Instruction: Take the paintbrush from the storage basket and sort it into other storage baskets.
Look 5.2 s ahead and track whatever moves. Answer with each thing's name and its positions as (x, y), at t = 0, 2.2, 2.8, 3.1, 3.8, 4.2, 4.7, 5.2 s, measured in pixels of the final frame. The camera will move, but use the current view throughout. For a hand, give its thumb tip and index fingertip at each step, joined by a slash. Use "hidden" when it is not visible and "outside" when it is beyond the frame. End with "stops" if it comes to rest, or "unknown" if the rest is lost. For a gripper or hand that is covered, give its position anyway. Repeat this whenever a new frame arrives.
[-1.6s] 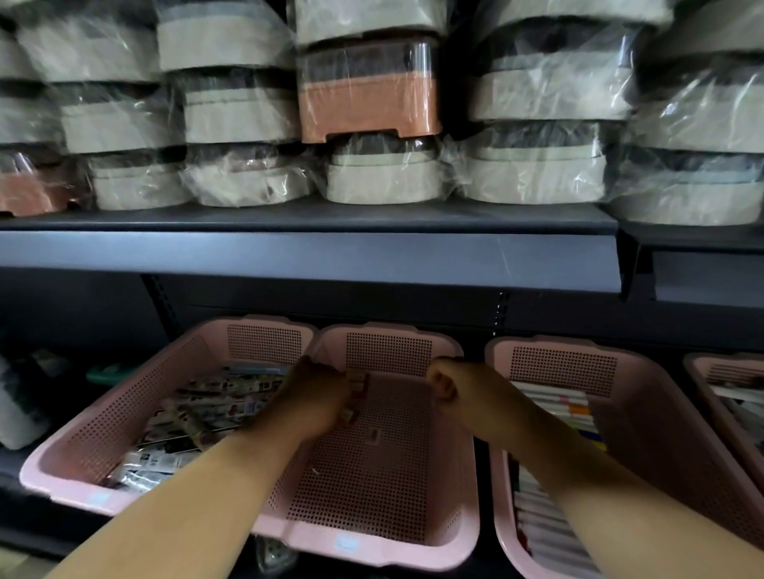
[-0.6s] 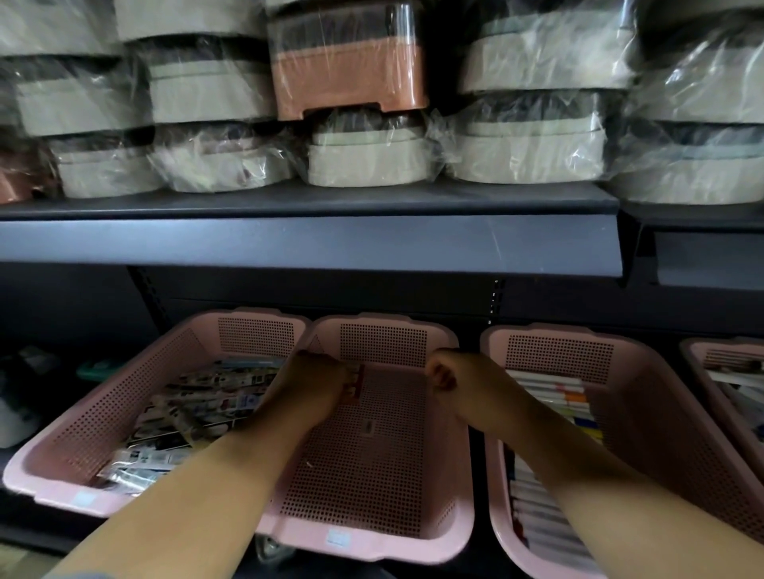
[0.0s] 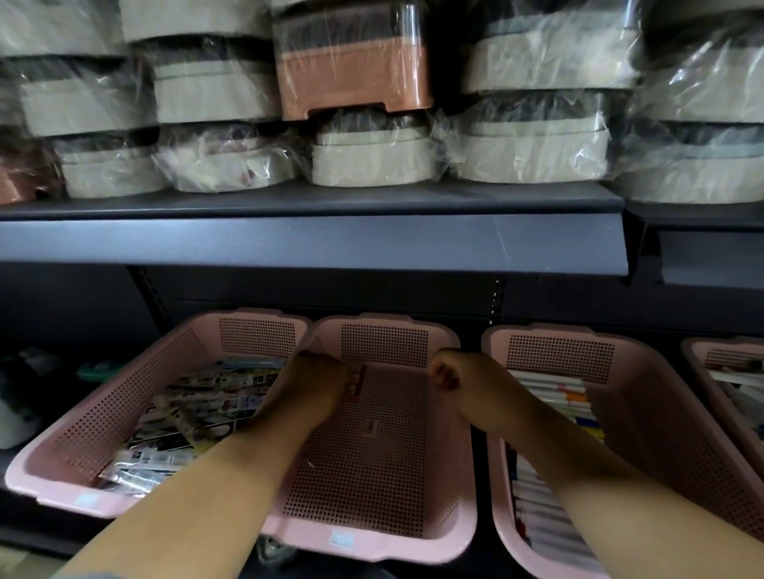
white paint marker: hidden hidden outside outside outside (629, 419) (596, 419) (604, 440)
green and white eraser: hidden hidden hidden outside outside (758, 442) (757, 452) (740, 441)
left hand: (339, 370)/(352, 376) outside outside outside outside (628, 423)/(639, 417) (596, 427)/(588, 425) (626, 457)/(623, 435)
right hand: (440, 389)/(427, 380) outside outside outside outside outside outside (763, 430)/outside

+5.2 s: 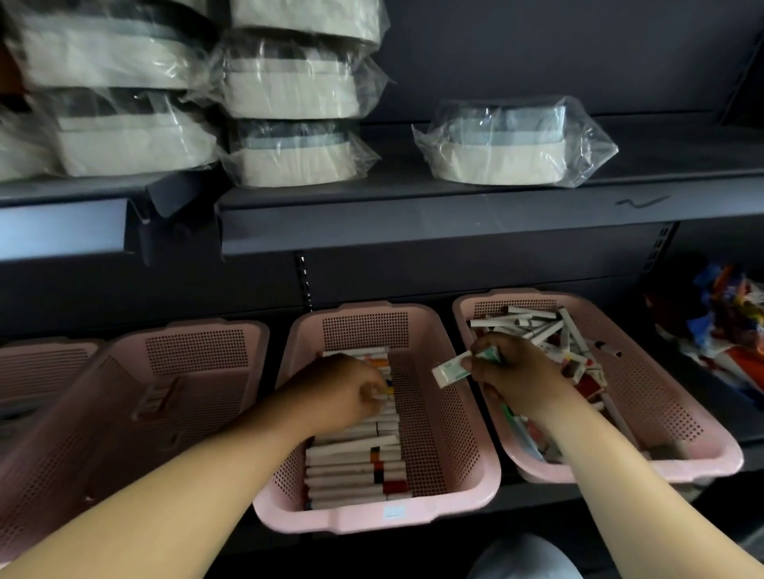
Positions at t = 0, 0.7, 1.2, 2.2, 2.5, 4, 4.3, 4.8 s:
green and white eraser: (451, 370) (308, 364) (210, 421) (232, 378) (233, 378) hidden hidden (223, 376)
green and white eraser: (487, 355) (345, 348) (274, 376) (271, 385) (270, 384) (245, 364) (209, 375) (223, 395)
green and white eraser: hidden hidden hidden hidden hidden (257, 352) (244, 361) (253, 368)
left hand: (386, 404)/(389, 387) (321, 374)/(313, 361) (209, 424)/(207, 415) (206, 357)/(221, 369) (213, 368)/(218, 376) (248, 373)/(251, 364) (217, 380)/(215, 378) (218, 395)/(220, 388)
right hand: (463, 359)/(466, 357) (319, 358)/(321, 358) (251, 392)/(262, 393) (248, 401)/(256, 400) (245, 401)/(256, 398) (257, 368)/(268, 360) (242, 374)/(251, 363) (255, 376)/(260, 377)

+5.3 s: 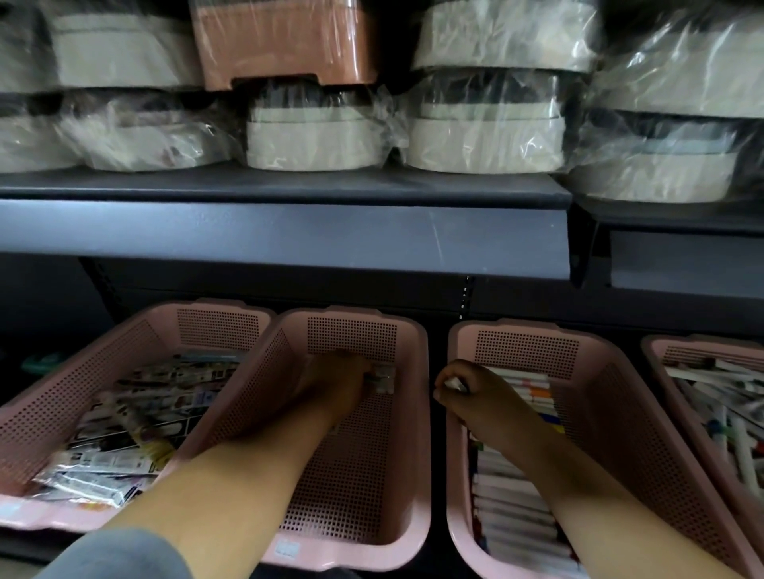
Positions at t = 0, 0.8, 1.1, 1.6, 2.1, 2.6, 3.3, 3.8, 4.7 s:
green and white eraser: (455, 383) (452, 369) (429, 371) (378, 405) (384, 400) (383, 399) (374, 399) stops
left hand: (373, 379)/(374, 373) (436, 368)/(432, 368) (440, 381)/(422, 375) (369, 402)/(377, 396) (374, 397)/(381, 396) (374, 393)/(381, 386) (655, 406)/(645, 402) outside outside
right hand: (433, 387)/(434, 388) (441, 351)/(444, 351) (437, 361)/(443, 369) (424, 395)/(430, 402) (425, 396)/(429, 402) (436, 389)/(438, 395) (725, 434)/(719, 431) outside outside

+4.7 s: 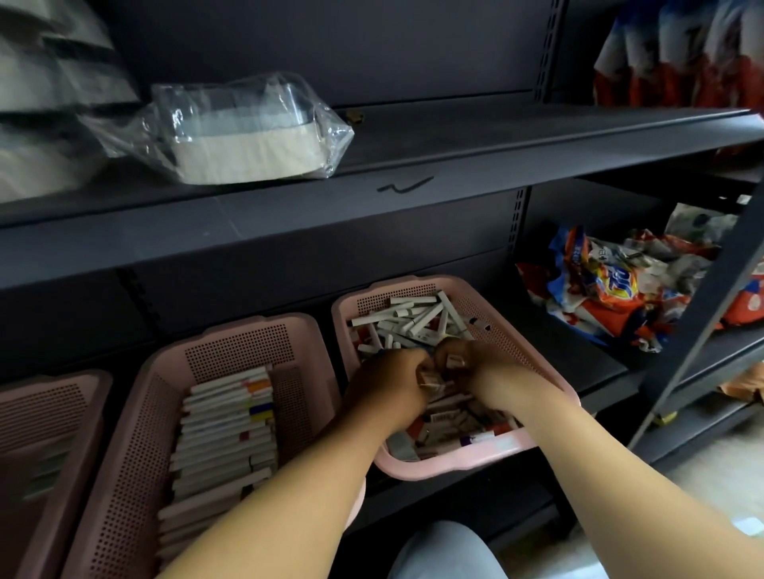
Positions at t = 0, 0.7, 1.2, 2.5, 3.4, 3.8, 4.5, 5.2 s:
red-sleeved eraser: (429, 377) (223, 362) outside outside outside hidden hidden hidden
red-sleeved eraser: (455, 361) (286, 346) (7, 466) (12, 465) (15, 463) outside outside outside
left hand: (428, 381)/(434, 372) (247, 375)/(249, 335) outside outside outside outside outside outside
right hand: (452, 375)/(439, 365) (284, 362)/(258, 337) (1, 480)/outside (4, 480)/outside (2, 483)/outside outside outside outside

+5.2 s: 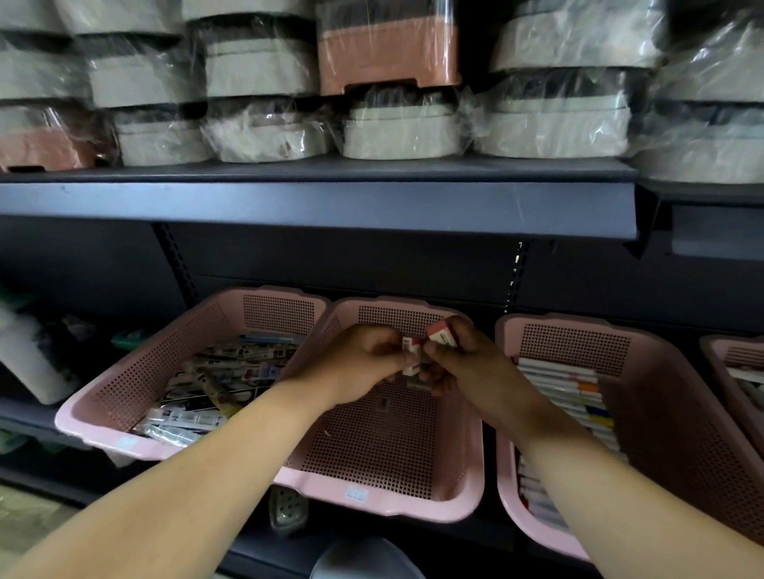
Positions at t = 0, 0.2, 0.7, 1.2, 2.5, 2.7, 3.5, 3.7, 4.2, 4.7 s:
red-sleeved eraser: (412, 353) (417, 351) (360, 423) (356, 400) hidden hidden hidden hidden hidden hidden
red-sleeved eraser: (442, 334) (438, 342) (447, 347) (450, 350) (415, 360) (413, 357) (372, 386) (357, 410) (356, 406) (359, 402)
left hand: (413, 354)/(412, 363) (419, 354)/(424, 359) (364, 408)/(385, 410) (358, 400)/(362, 397) (412, 367)/(412, 355) (412, 372)/(410, 353) (374, 398)/(384, 385) (358, 417)/(364, 412) (355, 406)/(371, 405) (362, 402)/(372, 401)
right hand: (425, 344)/(422, 338) (420, 349)/(421, 342) (433, 355)/(435, 347) (438, 358)/(436, 347) (408, 363)/(408, 369) (409, 363)/(414, 362) (417, 364)/(431, 362) (433, 363)/(442, 367) (436, 364)/(443, 370) (439, 362)/(445, 367)

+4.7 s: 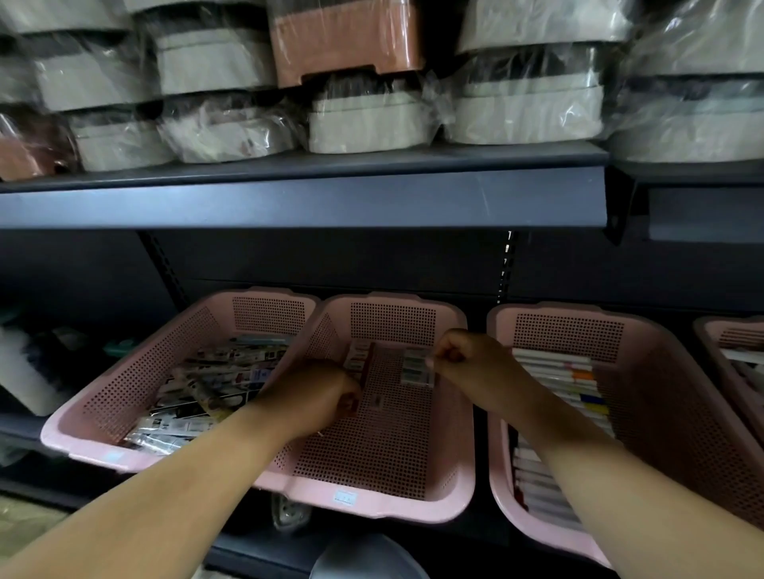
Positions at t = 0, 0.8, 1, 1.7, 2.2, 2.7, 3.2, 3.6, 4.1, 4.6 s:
red-sleeved eraser: (347, 402) (383, 411) hidden hidden hidden hidden hidden hidden hidden hidden
green and white eraser: hidden hidden hidden hidden hidden hidden hidden outside outside (694, 371)
white paint marker: hidden hidden hidden hidden hidden hidden hidden outside outside (702, 370)
left hand: (353, 401)/(363, 399) outside outside outside outside outside outside outside outside (711, 371)/(728, 355)
right hand: (427, 357)/(434, 363) outside outside outside outside outside outside outside outside (746, 344)/(729, 358)

